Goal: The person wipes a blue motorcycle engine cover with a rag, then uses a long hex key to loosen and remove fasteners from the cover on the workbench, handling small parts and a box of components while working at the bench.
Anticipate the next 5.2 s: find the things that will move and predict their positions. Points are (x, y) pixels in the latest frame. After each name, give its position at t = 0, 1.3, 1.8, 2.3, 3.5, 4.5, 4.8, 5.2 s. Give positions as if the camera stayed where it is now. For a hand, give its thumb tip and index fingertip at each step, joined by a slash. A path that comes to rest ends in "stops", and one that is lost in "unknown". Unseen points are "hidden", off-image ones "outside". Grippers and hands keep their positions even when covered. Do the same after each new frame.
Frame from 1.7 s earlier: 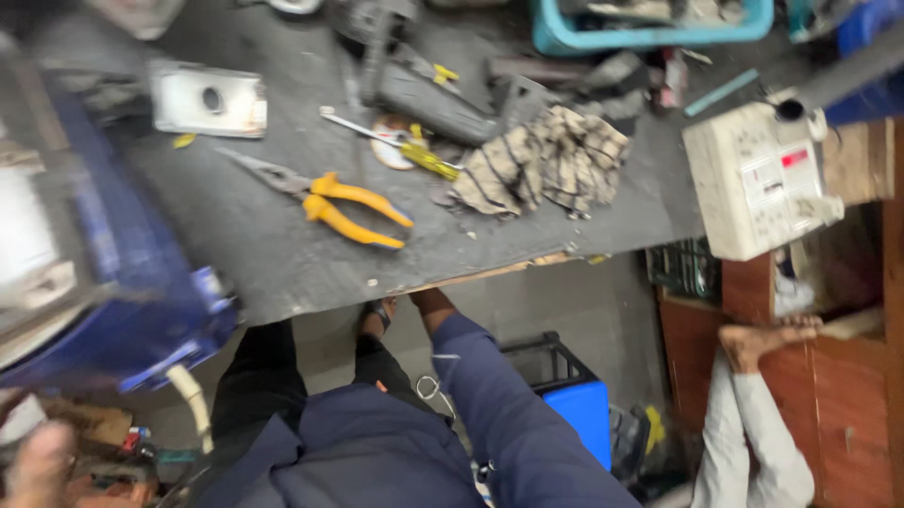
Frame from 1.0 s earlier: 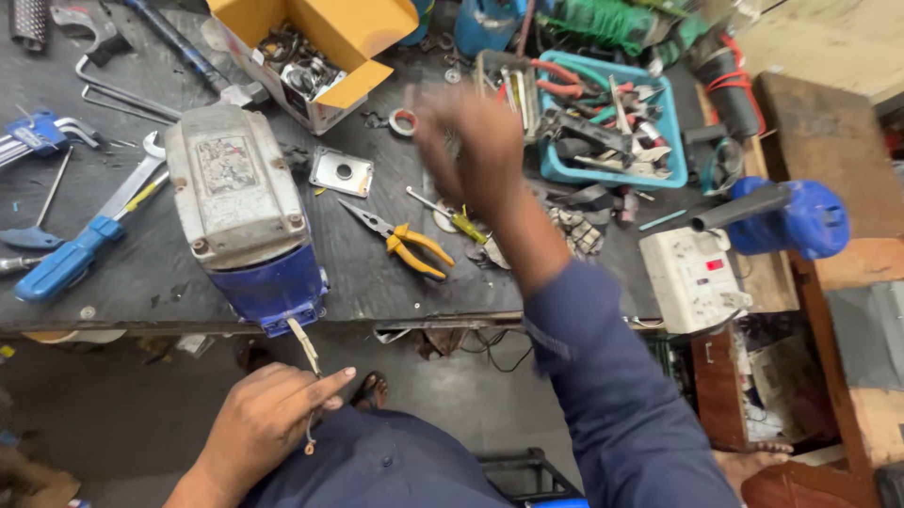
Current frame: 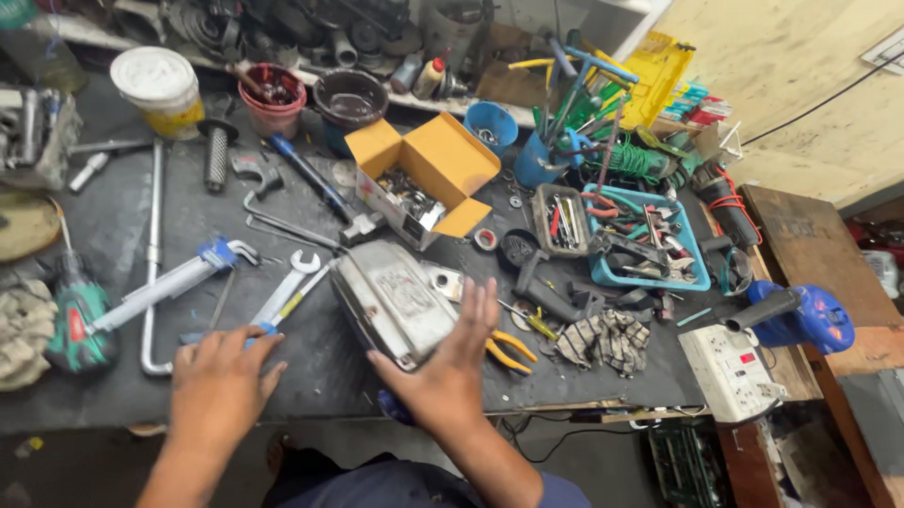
blue and grey metal engine housing: (395, 310) (395, 364) (386, 331) (377, 358) (373, 348) stops
hex key set in blue holder: (184, 277) (184, 277) (184, 277) (184, 277) (173, 235) (186, 253) stops
blue-handled screwdriver: (268, 326) (236, 305) stops
left hand: (290, 379)/(288, 347) (342, 341)/(335, 299) (342, 336)/(330, 298) (291, 368)/(289, 345) (177, 255)/(161, 240) (165, 286)/(158, 277) (170, 239)/(167, 224) (185, 224)/(192, 219)
right hand: (376, 357)/(477, 283) (422, 414)/(459, 315) (424, 386)/(433, 338) (429, 438)/(396, 379) (367, 423)/(374, 366) stops

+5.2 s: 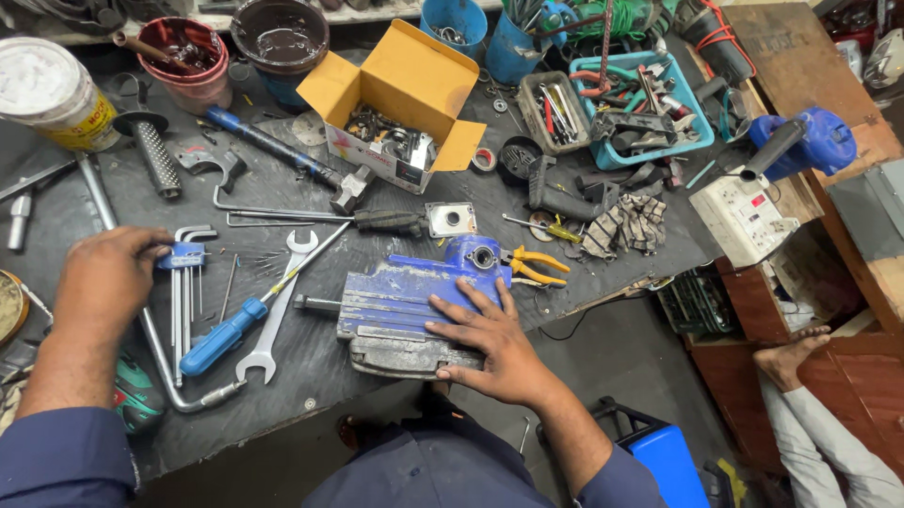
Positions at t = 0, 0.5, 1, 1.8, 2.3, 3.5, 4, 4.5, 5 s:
blue and grey metal engine housing: (417, 310) (417, 310) (417, 310) (417, 310) (417, 310) (436, 288) stops
long silver hex key: (524, 222) (524, 222) (524, 222) (524, 222) (524, 222) hidden (531, 197) (520, 371) (497, 366)
left hand: (164, 244)/(168, 235) (162, 252)/(168, 240) (169, 251)/(176, 261) (214, 291)/(195, 284) (283, 347)/(273, 327) (444, 298)/(423, 267) (434, 377)/(429, 363) (479, 362)/(480, 347) (482, 378)/(467, 372)
right hand: (440, 379)/(428, 328) (439, 380)/(428, 328) (439, 380)/(428, 329) (439, 378)/(429, 327) (444, 382)/(430, 329) (523, 227)/(503, 208) (538, 212)/(531, 200) (545, 322)/(544, 316) (522, 372)/(513, 361)

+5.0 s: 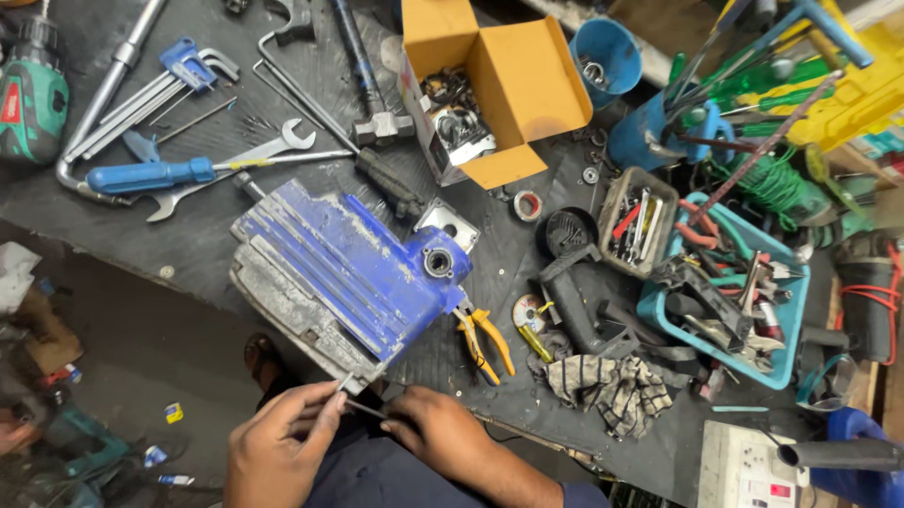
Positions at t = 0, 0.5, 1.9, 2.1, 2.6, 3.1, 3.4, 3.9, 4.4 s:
long silver hex key: (364, 408) (350, 396) (354, 409) (355, 414) (352, 413) (347, 414) (340, 416) (347, 413) (352, 419)
left hand: (335, 405)/(330, 386) (346, 411)/(336, 394) (344, 408)/(337, 397) (341, 410)/(336, 398) (341, 412)/(326, 384) (338, 425)/(400, 312) (342, 428)/(400, 321) (337, 421)/(403, 319) (325, 406)/(439, 328)
right hand: (385, 437)/(388, 419) (353, 413)/(346, 406) (367, 410)/(365, 429) (368, 415)/(371, 437) (366, 422)/(366, 434) (355, 422)/(357, 424) (352, 426)/(356, 425) (357, 422)/(361, 427) (362, 427)/(365, 435)

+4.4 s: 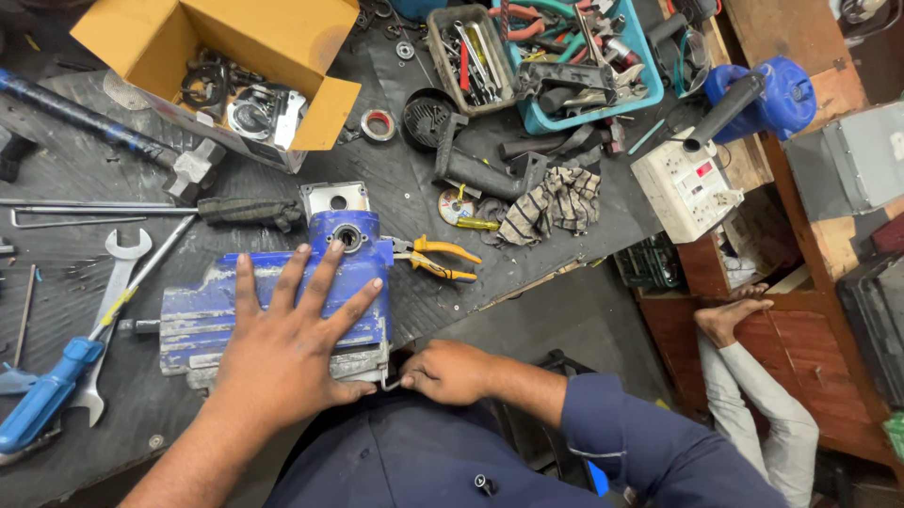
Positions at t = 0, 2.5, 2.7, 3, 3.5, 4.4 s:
blue and grey metal engine housing: (275, 310) (284, 317) (284, 317) (284, 317) (277, 330) (287, 343)
long silver hex key: (393, 384) (312, 388) (325, 380) (313, 373) (326, 371) (313, 391)
left hand: (361, 397)/(386, 273) (306, 391)/(295, 385) (308, 388)/(299, 386) (340, 383)/(306, 388) (322, 383)/(310, 380) (326, 407)/(286, 380)

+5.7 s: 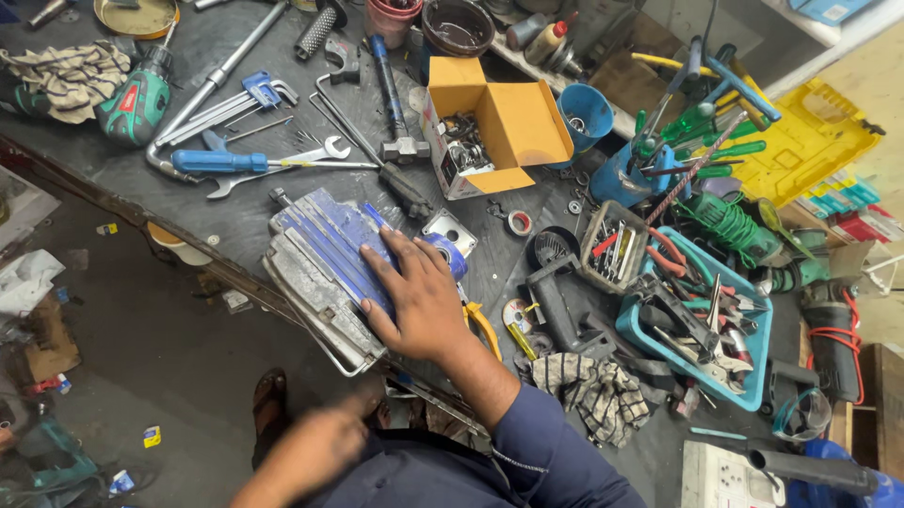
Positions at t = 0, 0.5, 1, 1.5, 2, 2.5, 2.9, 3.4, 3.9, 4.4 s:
long silver hex key: (311, 333) (353, 370) (325, 346) (354, 371) (353, 370) (391, 420) (352, 369) (354, 377) (395, 441) (400, 455)
left hand: (356, 417)/(363, 392) (348, 406)/(341, 363) (365, 424)/(367, 401) (356, 427)/(353, 387) (348, 449)/(368, 394) (365, 447)/(376, 406) (352, 428)/(335, 358) (354, 387)/(343, 382) (355, 391)/(376, 422) (361, 402)/(371, 421)
right hand: (366, 304)/(367, 246) (365, 303)/(367, 245) (365, 303)/(367, 246) (364, 303)/(367, 245) (364, 304)/(368, 246) (364, 303)/(368, 246) (363, 304)/(367, 246) (363, 306)/(366, 246) (394, 324)/(383, 289) (396, 466)/(400, 440)

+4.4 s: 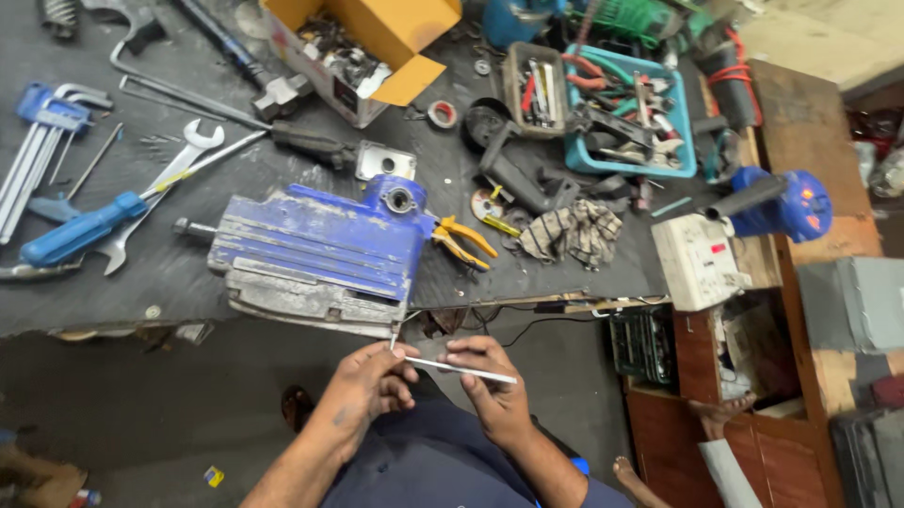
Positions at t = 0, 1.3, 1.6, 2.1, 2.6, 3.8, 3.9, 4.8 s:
long silver hex key: (455, 368) (364, 383) (359, 387) (351, 388) (355, 387) (363, 395) (362, 393) (363, 373)
left hand: (397, 351)/(414, 359) (351, 446)/(339, 429) (358, 456)/(339, 435) (311, 442)/(326, 429) (357, 456)/(335, 434) (361, 469)/(365, 460) (368, 456)/(349, 451) (363, 416)/(343, 415)
right hand: (459, 379)/(448, 359) (369, 375)/(351, 390) (369, 364)/(352, 377) (367, 367)/(351, 369) (366, 367)/(359, 367) (363, 378)/(360, 377) (361, 377)/(362, 378) (359, 368)/(356, 364)

